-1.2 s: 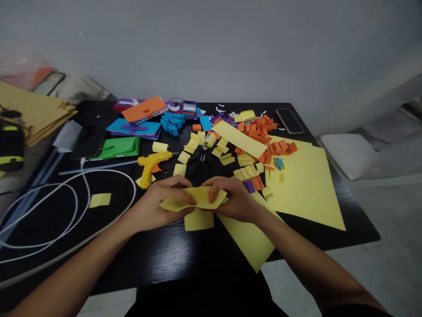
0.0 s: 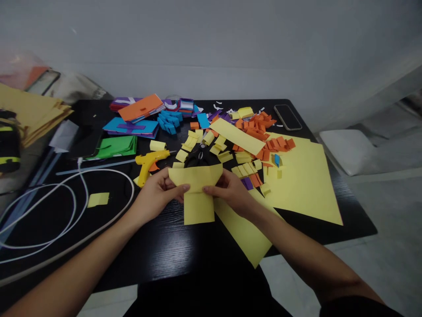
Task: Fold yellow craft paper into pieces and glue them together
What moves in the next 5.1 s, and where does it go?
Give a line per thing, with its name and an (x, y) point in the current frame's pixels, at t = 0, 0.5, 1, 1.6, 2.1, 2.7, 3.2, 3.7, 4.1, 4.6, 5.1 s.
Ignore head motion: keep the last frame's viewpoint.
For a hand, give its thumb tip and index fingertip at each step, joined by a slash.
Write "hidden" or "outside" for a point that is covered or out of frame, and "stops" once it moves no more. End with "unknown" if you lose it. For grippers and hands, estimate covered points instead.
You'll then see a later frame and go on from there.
folded yellow craft paper: (197, 192) (195, 193) (194, 191) (192, 189) (196, 192) (195, 186) (194, 186) (195, 183) (195, 184) (195, 185) (199, 184)
left hand: (193, 185)/(187, 177) (195, 189)/(183, 176) (194, 187)/(183, 176) (192, 184)/(183, 173) (195, 187)/(185, 177) (191, 187)/(183, 175) (181, 185)/(186, 188) (195, 186)/(189, 188) (192, 185)/(177, 194) (192, 186)/(182, 196) (188, 188)/(189, 187)
right hand: (201, 190)/(204, 175) (198, 194)/(207, 176) (200, 188)/(202, 177) (202, 185)/(202, 174) (197, 193)/(204, 174) (202, 189)/(207, 175) (199, 190)/(195, 185) (198, 188)/(198, 189) (199, 187)/(200, 190) (199, 188)/(196, 184) (203, 187)/(202, 187)

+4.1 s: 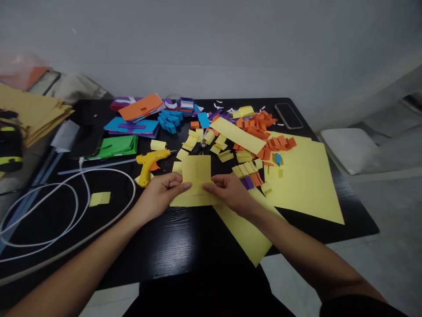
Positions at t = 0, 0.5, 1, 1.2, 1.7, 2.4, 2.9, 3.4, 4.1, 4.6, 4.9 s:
folded yellow craft paper: (196, 183) (196, 184) (199, 183) (198, 195) (190, 210) (190, 208) (193, 208) (192, 209) (192, 209) (187, 209) (187, 208)
left hand: (193, 184)/(178, 193) (193, 186)/(183, 195) (189, 187)/(189, 187) (183, 191)/(190, 193) (177, 222)/(187, 211) (178, 226)/(189, 213) (177, 228)/(192, 212) (177, 231)/(191, 212) (176, 232)/(191, 212) (171, 227)/(182, 209) (163, 224)/(172, 204)
right hand: (199, 187)/(201, 190) (200, 188)/(197, 183) (203, 187)/(203, 186) (208, 187)/(200, 192) (203, 217)/(193, 210) (201, 225)/(191, 211) (202, 226)/(198, 210) (207, 219)/(201, 209) (214, 209)/(207, 202) (191, 231)/(187, 213) (191, 231)/(186, 213)

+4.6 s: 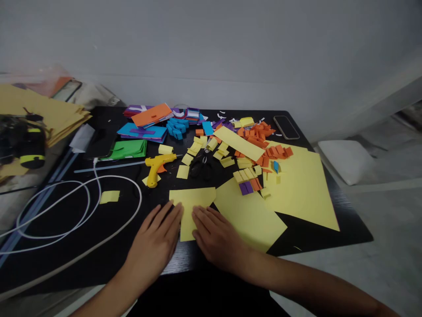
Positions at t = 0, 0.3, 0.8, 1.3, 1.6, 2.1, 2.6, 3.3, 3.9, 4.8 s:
folded yellow craft paper: (191, 210) (190, 209) (190, 210) (191, 209) (191, 211) (193, 211) (193, 211) (187, 203) (197, 189) (201, 207)
left hand: (175, 226)/(186, 210) (168, 223)/(176, 205) (166, 218)/(171, 203) (182, 232)/(193, 217) (178, 229)/(190, 214) (179, 229)/(190, 214) (182, 227)/(190, 212) (178, 186)/(184, 189) (203, 196)/(200, 178) (194, 188)/(193, 189)
right hand: (194, 231)/(190, 214) (194, 231)/(190, 214) (193, 232)/(189, 214) (194, 232)/(189, 214) (201, 231)/(192, 216) (207, 223)/(199, 214) (197, 240)/(194, 217) (219, 207)/(208, 208) (209, 185)/(208, 173) (205, 190)/(203, 187)

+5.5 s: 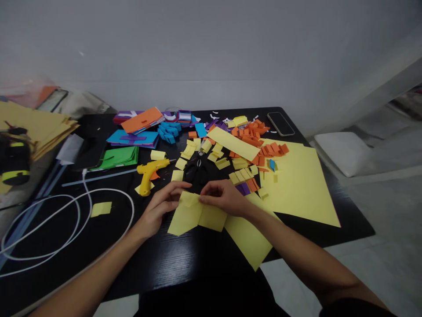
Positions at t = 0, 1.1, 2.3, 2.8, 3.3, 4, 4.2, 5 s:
folded yellow craft paper: (196, 213) (198, 218) (195, 220) (194, 213) (196, 219) (199, 216) (193, 181) (191, 211)
left hand: (182, 203)/(191, 187) (193, 200)/(195, 203) (195, 203)/(194, 207) (195, 203)/(192, 197) (197, 210)/(195, 198) (191, 207)/(190, 188) (186, 195)/(184, 180) (191, 200)/(187, 196)
right hand: (196, 202)/(200, 200) (194, 210)/(199, 208) (192, 211)/(197, 210) (195, 200)/(198, 204) (196, 208)/(201, 211) (203, 200)/(212, 208) (205, 187)/(209, 194) (197, 202)/(196, 194)

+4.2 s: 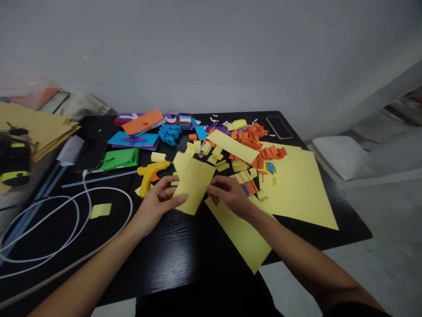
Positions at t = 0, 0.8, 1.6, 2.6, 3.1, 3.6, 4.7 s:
folded yellow craft paper: (193, 182) (191, 212) (189, 212) (189, 210) (189, 195) (192, 201) (193, 213)
left hand: (186, 196)/(183, 181) (190, 202)/(187, 197) (186, 202)/(189, 204) (187, 198)/(187, 202) (183, 189)/(181, 192) (187, 193)/(185, 198) (190, 197)/(191, 197)
right hand: (204, 189)/(208, 195) (196, 204)/(196, 196) (203, 200)/(194, 196) (200, 194)/(200, 196) (214, 173)/(204, 177) (197, 194)/(199, 197) (195, 197)/(197, 196)

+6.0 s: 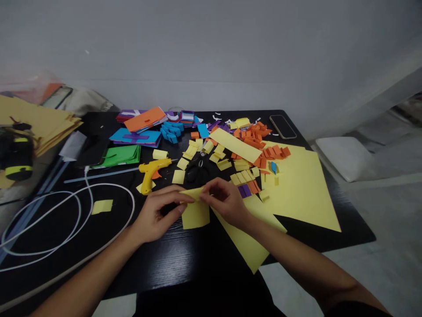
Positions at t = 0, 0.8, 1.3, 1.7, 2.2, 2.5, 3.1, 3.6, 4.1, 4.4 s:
left hand: (185, 204)/(194, 203) (193, 199)/(192, 196) (190, 197)/(192, 199) (191, 197)/(192, 198) (194, 200)/(192, 198) (191, 197)/(194, 197) (194, 199)/(194, 198) (190, 193)/(188, 194) (187, 193)/(189, 196) (190, 195)/(191, 200)
right hand: (201, 195)/(204, 193) (194, 197)/(197, 192) (196, 197)/(195, 197) (196, 197)/(196, 197) (196, 196)/(195, 197) (197, 196)/(196, 196) (197, 195)/(196, 196) (200, 191)/(199, 190) (195, 199)/(196, 194) (198, 194)/(196, 192)

